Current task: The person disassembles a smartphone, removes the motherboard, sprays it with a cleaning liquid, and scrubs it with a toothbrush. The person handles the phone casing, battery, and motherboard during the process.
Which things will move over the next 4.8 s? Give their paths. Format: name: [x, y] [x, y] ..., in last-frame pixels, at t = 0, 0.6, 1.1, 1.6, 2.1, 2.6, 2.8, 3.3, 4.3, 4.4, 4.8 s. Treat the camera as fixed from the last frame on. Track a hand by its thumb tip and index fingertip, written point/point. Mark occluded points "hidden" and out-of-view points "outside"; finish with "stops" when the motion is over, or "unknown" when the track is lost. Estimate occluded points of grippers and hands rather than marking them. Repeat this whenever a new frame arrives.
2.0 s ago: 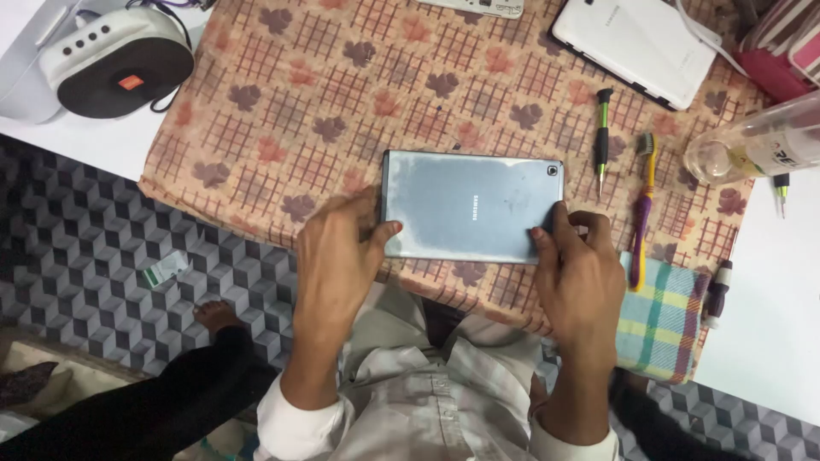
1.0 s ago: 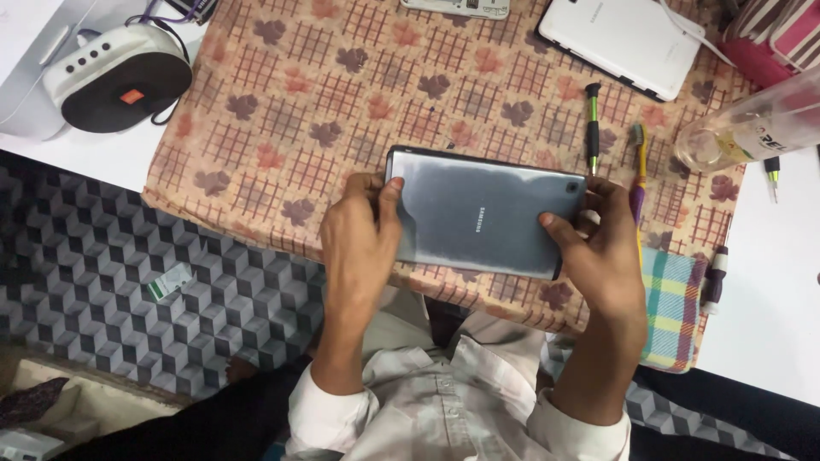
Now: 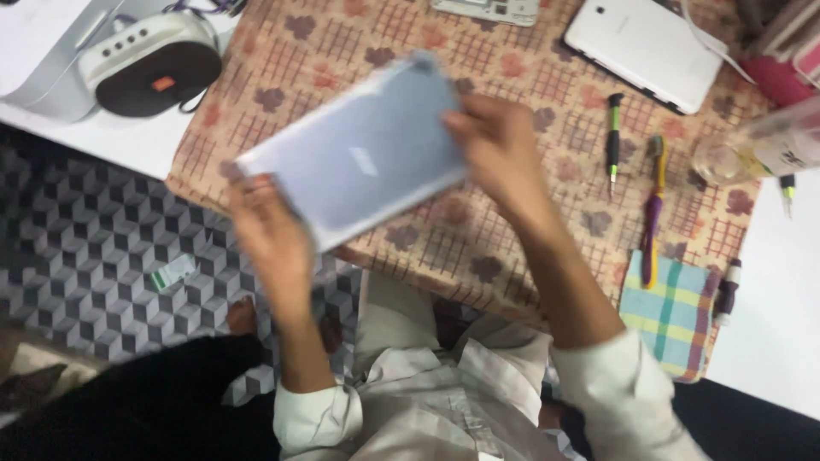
grey Samsung tablet: [354, 154] [272, 103] [281, 105] [287, 115] stops
white back cover: [646, 47] [646, 47] [646, 47] [646, 47] [646, 47] [646, 47] [646, 47] [695, 37] outside [715, 55] [526, 232]
phone body with battery and blue motherboard: [643, 53] [643, 53] [643, 53] [643, 53] [643, 53] [643, 53] [643, 53] [689, 42] [685, 10] [696, 60] [512, 230]
left hand: [263, 189]/[268, 185] [274, 186]/[189, 161] [279, 188]/[196, 166] [272, 199]/[184, 179] [426, 204]/[413, 177] [430, 179]/[423, 155] [478, 151]/[469, 114] [632, 14]/[616, 3] unknown
right hand: [452, 120]/[444, 116] [312, 34]/[328, 37] [315, 36]/[331, 36] [595, 54]/outside [624, 86]/[660, 8] [626, 93]/outside [649, 71]/outside [714, 60]/[775, 22] [785, 12]/outside [765, 60]/[795, 29] [565, 225]/[592, 204]

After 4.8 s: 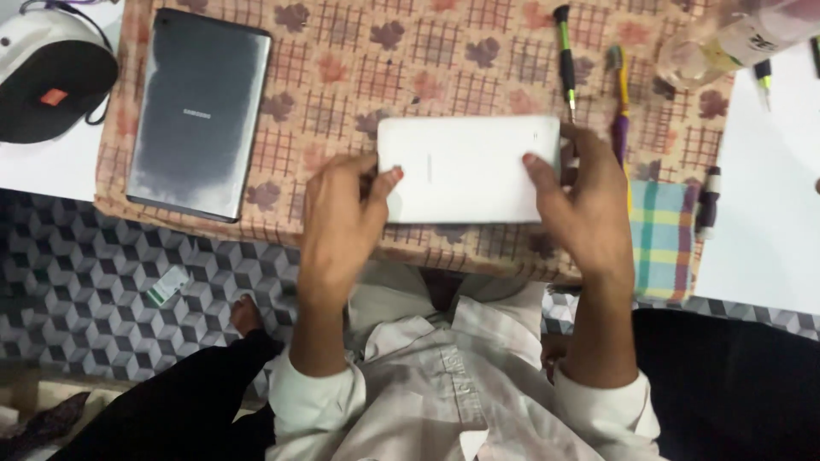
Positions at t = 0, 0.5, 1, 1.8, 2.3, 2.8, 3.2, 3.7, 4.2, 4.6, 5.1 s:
white back cover: [469, 169] [451, 182] [432, 58] [351, 84] [368, 94] stops
phone body with battery and blue motherboard: [469, 173] [455, 188] [453, 190] [453, 190] [453, 190] [449, 182] [458, 187] [462, 190] [459, 189] [458, 188] [466, 192]
green and black screwdriver: [566, 64] [566, 64] [566, 64] [566, 64] [566, 64] [566, 64] [566, 64] [566, 64] [547, 84] [553, 75] [471, 174]
left hand: [396, 169]/[385, 159] [394, 182]/[379, 185] [284, 115]/[294, 67] [305, 138]/[280, 98] [411, 233]/[348, 133] [423, 241]/[370, 142] [424, 247]/[379, 144] [417, 251]/[382, 151] [426, 246]/[384, 149] [400, 207]/[387, 166] [364, 185]/[366, 165]
right hand: [531, 158]/[559, 129] [520, 176]/[546, 151] [596, 83]/[570, 51] [578, 195]/[581, 196] [538, 205]/[546, 188] [512, 214]/[538, 176] [514, 224]/[544, 192] [523, 224]/[550, 198] [559, 109]/[574, 84] [566, 107]/[563, 106] [457, 175]/[456, 161]

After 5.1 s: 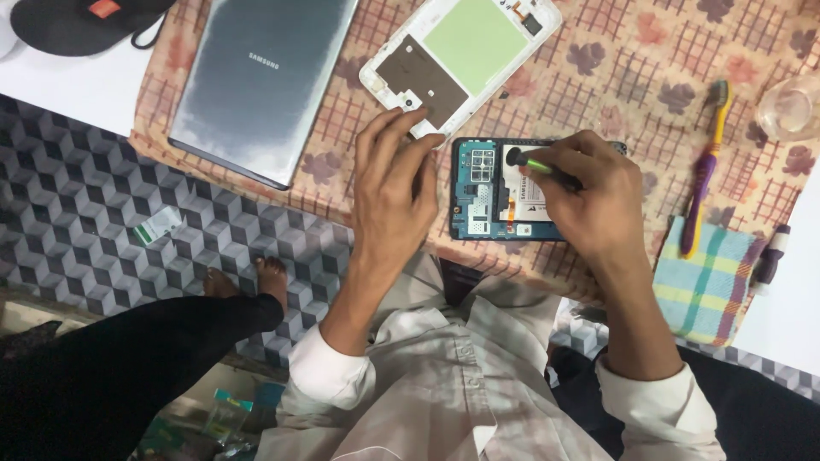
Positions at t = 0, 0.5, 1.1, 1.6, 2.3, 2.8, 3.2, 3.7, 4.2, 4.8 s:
phone body with battery and blue motherboard: [538, 191] [538, 191] [538, 191] [533, 184] [538, 186] [538, 184] [545, 182] [547, 179] [540, 174] [549, 152]
green and black screwdriver: [553, 173] [546, 166] [514, 64] [685, 166] [673, 212] [713, 218] [727, 223] [718, 220] [706, 223] [712, 203]
left hand: [426, 156]/[435, 136] [436, 157]/[427, 131] [433, 156]/[432, 143] [465, 210]/[451, 137] [475, 241]/[455, 134] [484, 237]/[465, 128] [482, 237]/[468, 125] [468, 236]/[476, 131] [462, 222]/[479, 141] [442, 194]/[482, 107]
right hand: [530, 167]/[533, 151] [535, 165]/[535, 150] [505, 74]/[508, 71] [664, 189]/[702, 144] [616, 210]/[651, 208] [682, 209]/[723, 196] [690, 207]/[727, 195] [680, 202]/[714, 194] [649, 206]/[712, 208] [673, 203]/[695, 210]

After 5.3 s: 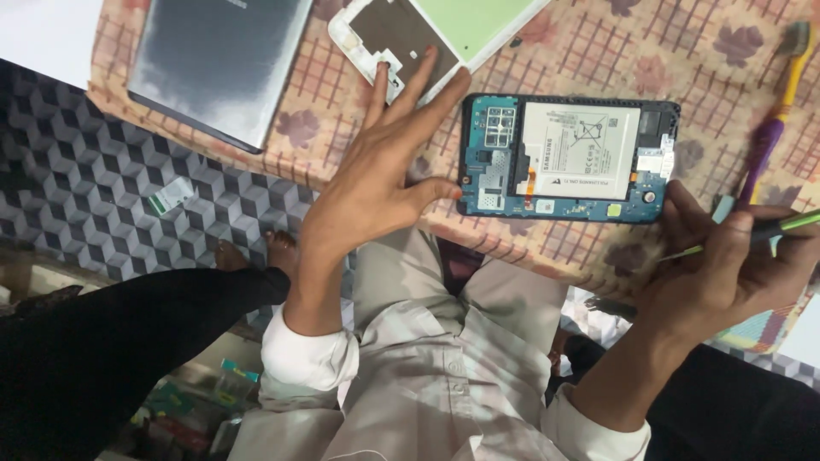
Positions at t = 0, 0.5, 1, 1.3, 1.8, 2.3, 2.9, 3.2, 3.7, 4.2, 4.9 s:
phone body with battery and blue motherboard: [568, 158] [557, 170] [552, 170] [564, 161] [565, 168] [555, 163] [559, 174] [563, 175] stops
green and black screwdriver: [756, 233] [748, 232] [761, 238] [767, 217] [691, 216] [632, 220] [677, 224] [700, 226] [691, 206] [664, 197] [658, 185]
left hand: [458, 199]/[466, 79] [470, 244]/[469, 111] [468, 236]/[466, 109] [472, 216]/[452, 163] [486, 216]/[460, 166] [472, 239]/[451, 184] [469, 234]/[450, 182] [474, 233]/[466, 196] [477, 232]/[470, 193] [485, 242]/[469, 200] [483, 235]/[470, 202]
right hand: [741, 215]/[761, 209] [717, 219]/[733, 220] [725, 214]/[765, 207] [712, 222]/[726, 211] [665, 204]/[673, 196] [631, 223]/[622, 187] [645, 229]/[711, 157] [636, 248]/[713, 133] [643, 246]/[683, 137] [648, 241]/[673, 146] [649, 242]/[676, 155]

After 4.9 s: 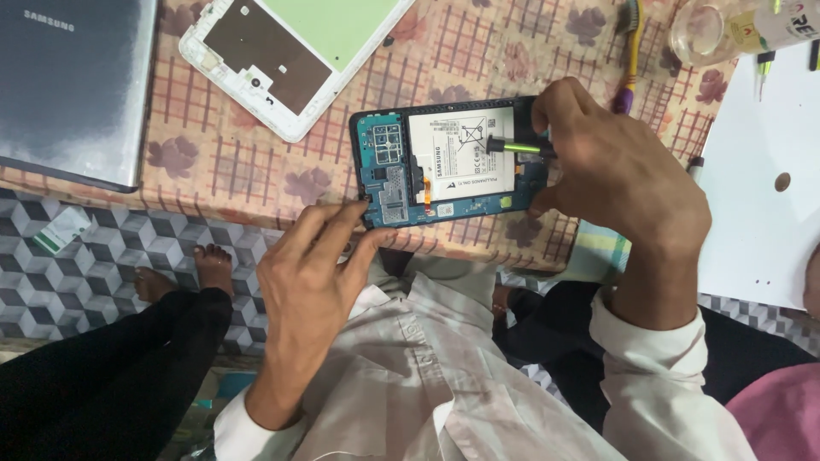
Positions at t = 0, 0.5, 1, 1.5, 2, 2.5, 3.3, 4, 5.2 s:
phone body with battery and blue motherboard: [451, 163] [450, 165] [451, 171] [455, 171] [451, 177] [457, 177] [453, 188] [453, 187] [449, 183]
green and black screwdriver: [538, 150] [753, 195] [670, 198] [651, 209] [634, 210] [640, 215] [454, 213] [454, 218] [410, 235]
left hand: [382, 233]/[360, 203] [387, 239]/[360, 208] [382, 242]/[361, 212] [380, 246]/[361, 209] [371, 249]/[359, 221] [383, 255]/[358, 228] [372, 264]/[362, 239] [377, 265]/[364, 235] [370, 262]/[361, 240]
right hand: [541, 205]/[546, 120] [693, 179]/[711, 187] [635, 220]/[661, 193] [598, 209]/[639, 201] [589, 210]/[624, 200] [596, 213]/[634, 202] [430, 227]/[450, 194] [422, 226]/[440, 211] [376, 253]/[408, 206]

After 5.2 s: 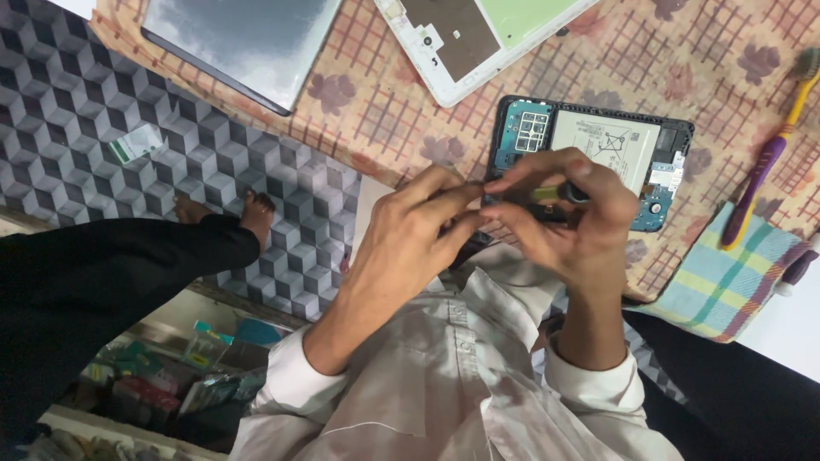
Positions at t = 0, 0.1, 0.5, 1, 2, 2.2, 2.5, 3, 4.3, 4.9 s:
phone body with battery and blue motherboard: [588, 160] [588, 159] [590, 158] [593, 156] [604, 162] [602, 164] [602, 168] [606, 156] [600, 151] [600, 146]
green and black screwdriver: [548, 195] [540, 192] [542, 184] [541, 180] [539, 179] [554, 180] [692, 177] [664, 194] [573, 151] [526, 168]
left hand: [482, 219]/[479, 196] [480, 220]/[478, 195] [484, 217]/[477, 196] [483, 212]/[481, 193] [475, 207]/[484, 194] [479, 211]/[489, 194] [473, 212]/[475, 196] [471, 177]/[464, 164] [482, 194]/[482, 147] [478, 190]/[481, 144]
right hand: [493, 210]/[574, 159] [497, 197]/[560, 149] [497, 199]/[565, 141] [519, 196]/[568, 148] [524, 196]/[563, 129] [524, 196]/[608, 110] [660, 172]/outside [636, 186]/[792, 167] [535, 157]/[643, 121] [506, 177]/[584, 138]

